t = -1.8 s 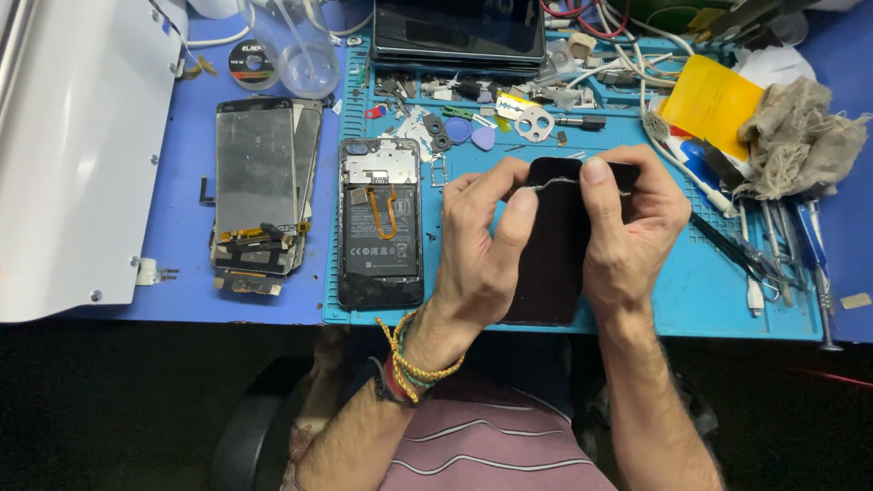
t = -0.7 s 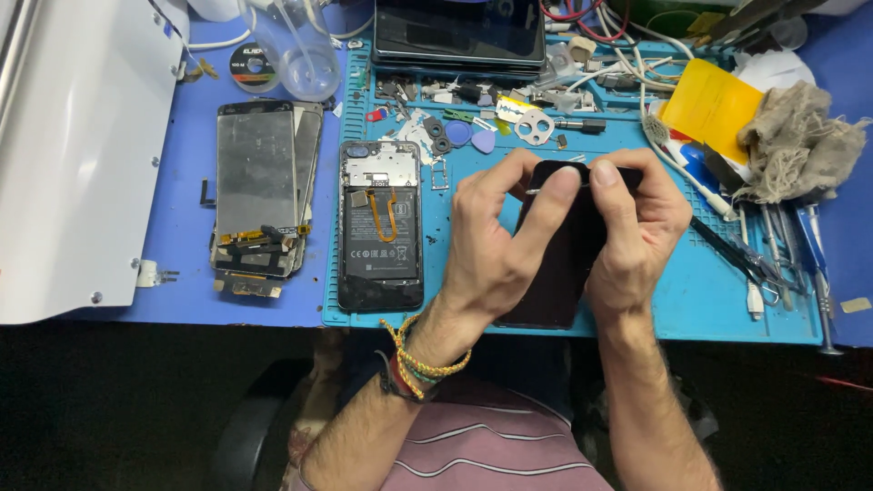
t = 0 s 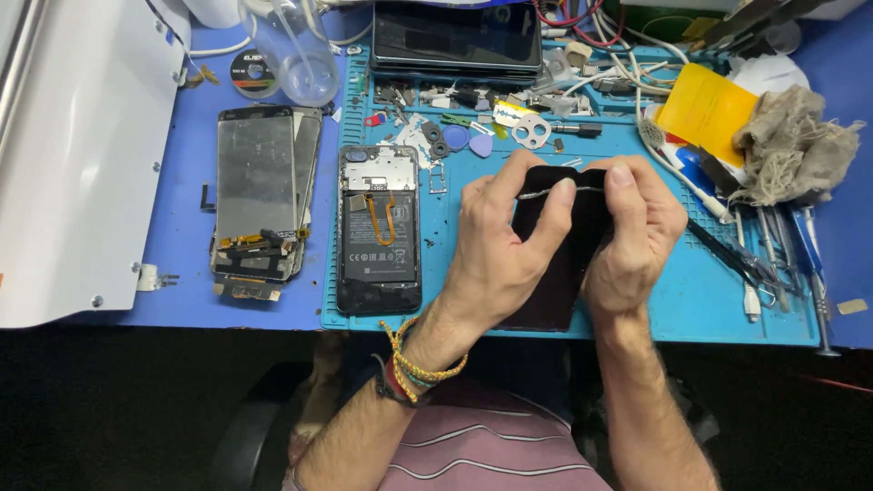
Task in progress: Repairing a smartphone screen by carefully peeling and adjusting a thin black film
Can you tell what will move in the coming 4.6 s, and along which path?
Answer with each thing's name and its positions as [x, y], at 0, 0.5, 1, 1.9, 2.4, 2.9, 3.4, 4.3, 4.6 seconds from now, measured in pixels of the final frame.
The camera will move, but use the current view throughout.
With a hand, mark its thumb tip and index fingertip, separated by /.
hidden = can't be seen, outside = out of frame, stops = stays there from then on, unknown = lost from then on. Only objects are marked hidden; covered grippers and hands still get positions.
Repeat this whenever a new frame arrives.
left hand: [569, 187]/[560, 196] [561, 187]/[554, 199] [566, 188]/[554, 201] [561, 191]/[555, 203] [555, 197]/[556, 206] [541, 196]/[548, 203] [548, 187]/[541, 214] [526, 206]/[547, 213] [529, 200]/[530, 219]

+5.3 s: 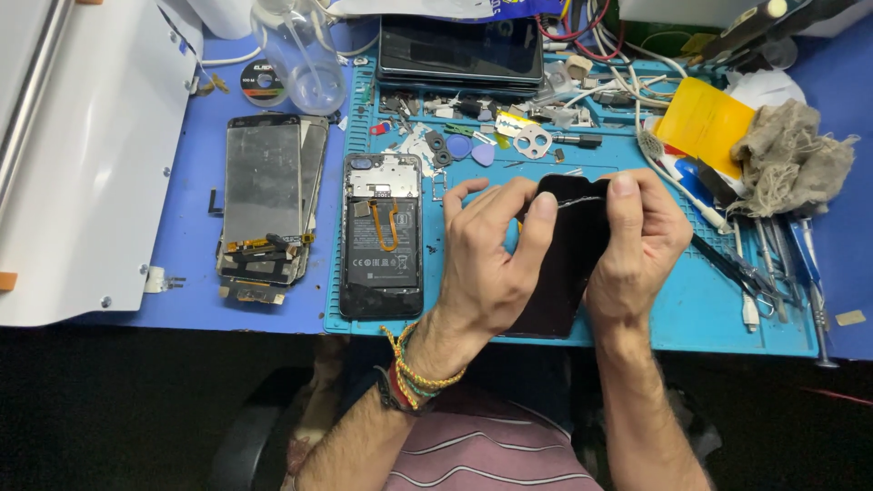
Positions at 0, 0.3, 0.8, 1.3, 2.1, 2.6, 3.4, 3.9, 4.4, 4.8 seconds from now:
left hand: [545, 203]/[551, 217] [564, 187]/[562, 199] [558, 172]/[547, 225] [547, 168]/[543, 224] [547, 167]/[538, 227] [550, 170]/[542, 223] [570, 168]/[544, 223] [567, 165]/[544, 224] [562, 165]/[547, 233] [563, 167]/[540, 234]
right hand: [627, 174]/[592, 198] [616, 177]/[585, 197] [578, 188]/[574, 202] [576, 189]/[575, 202] [592, 204]/[578, 205] [579, 192]/[577, 200] [581, 187]/[576, 197] [582, 205]/[576, 207] [581, 196]/[576, 206] [582, 198]/[577, 207]

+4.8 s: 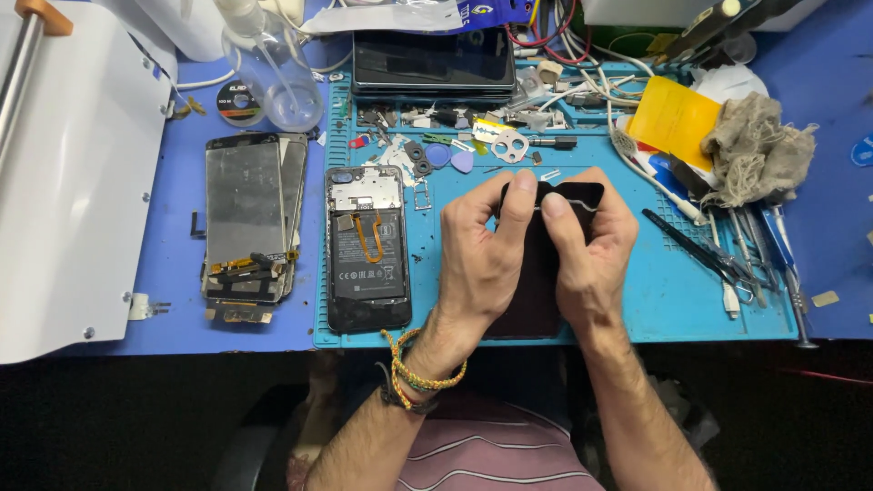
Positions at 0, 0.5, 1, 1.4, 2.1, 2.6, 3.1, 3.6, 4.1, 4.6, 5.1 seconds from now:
right hand: [552, 199]/[549, 208] [556, 205]/[552, 210] [557, 206]/[556, 210] [563, 206]/[554, 209] [583, 205]/[552, 212] [566, 212]/[557, 209] [554, 200]/[553, 207] [570, 202]/[558, 208] [585, 213]/[558, 216] [569, 206]/[557, 214] [570, 198]/[553, 212]

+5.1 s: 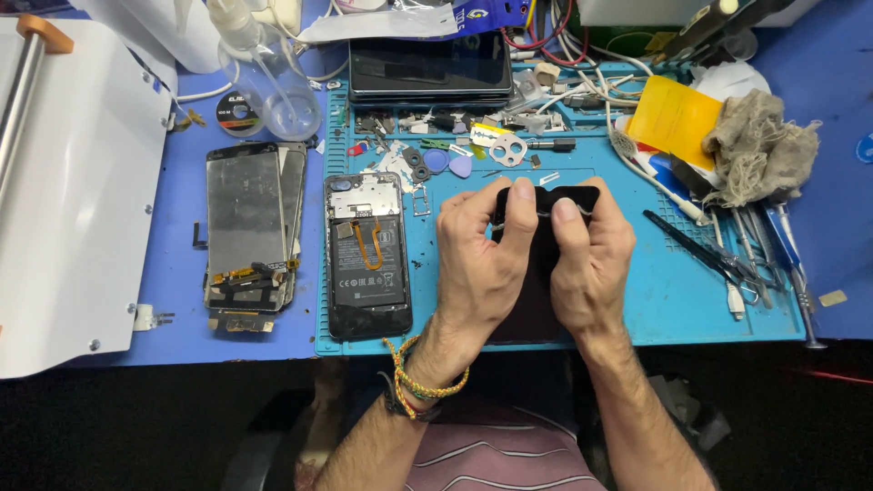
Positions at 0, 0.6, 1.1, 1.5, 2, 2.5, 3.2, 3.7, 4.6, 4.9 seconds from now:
left hand: [524, 181]/[515, 239] [523, 181]/[511, 239] [524, 182]/[517, 238] [524, 182]/[516, 239] [520, 179]/[515, 238] [572, 178]/[555, 201] [566, 177]/[549, 202] [564, 179]/[546, 201] [562, 176]/[544, 209] [562, 176]/[544, 209]
right hand: [566, 201]/[550, 215] [584, 211]/[551, 215] [598, 217]/[543, 213] [605, 218]/[545, 211] [631, 222]/[573, 198] [589, 229]/[575, 217] [607, 218]/[569, 214] [580, 206]/[551, 214] [593, 212]/[564, 239] [597, 223]/[552, 232]

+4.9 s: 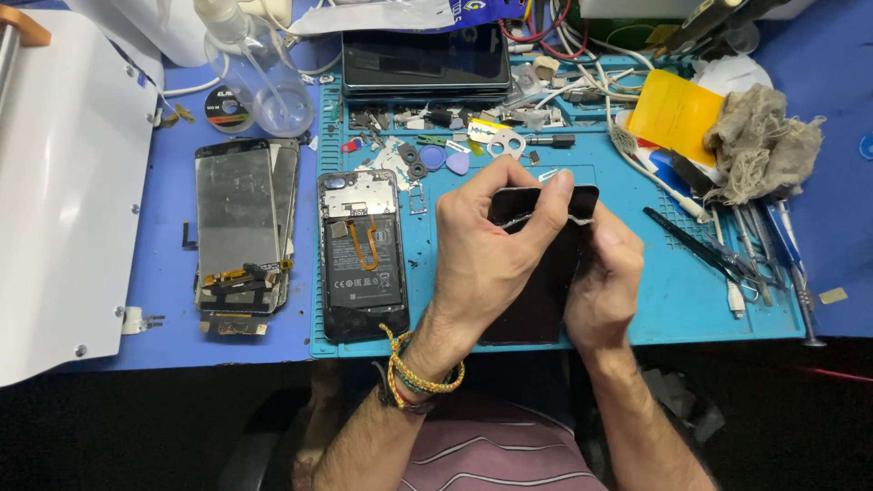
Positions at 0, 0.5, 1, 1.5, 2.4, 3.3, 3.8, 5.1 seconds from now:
black phone screen panel: [543, 270] [542, 268] [543, 268] [546, 270] [545, 270] [547, 278] [548, 275] [559, 285]
left hand: [563, 177]/[544, 211] [567, 178]/[547, 211] [566, 176]/[558, 205] [567, 176]/[562, 204] [567, 176]/[559, 206] [570, 178]/[555, 215] [573, 175]/[556, 213] [593, 218]/[559, 224]
right hand: [598, 223]/[551, 233] [581, 222]/[555, 231] [590, 221]/[552, 231] [592, 227]/[554, 226] [600, 230]/[583, 234] [596, 221]/[575, 241] [599, 231]/[572, 237] [615, 201]/[595, 226]

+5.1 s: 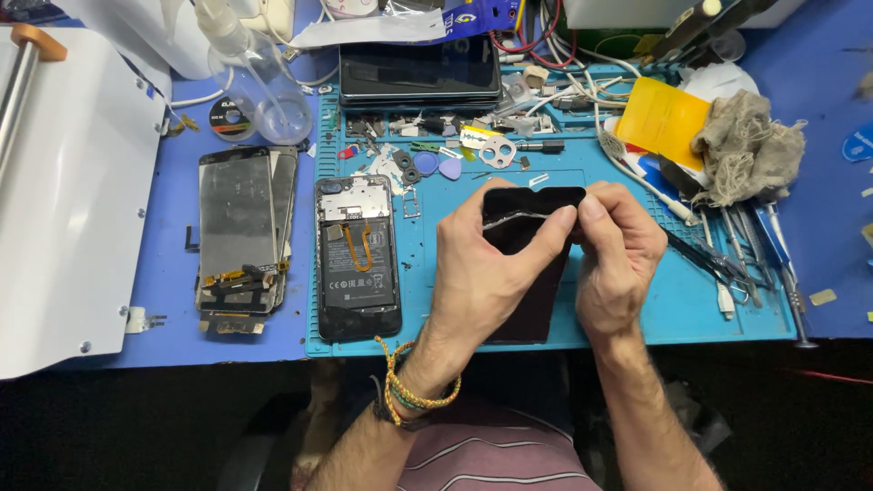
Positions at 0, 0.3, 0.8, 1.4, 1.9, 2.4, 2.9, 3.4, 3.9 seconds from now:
black phone screen panel: [540, 281] [544, 276] [543, 283] [543, 282] [542, 284] [541, 288] [537, 273] [537, 274] [523, 258]
left hand: [568, 214]/[538, 221] [540, 225]/[536, 223] [560, 229]/[539, 211] [565, 219]/[543, 203] [555, 219]/[541, 186] [550, 229]/[523, 171] [522, 234]/[509, 185] [527, 234]/[509, 185] [548, 239]/[515, 169]

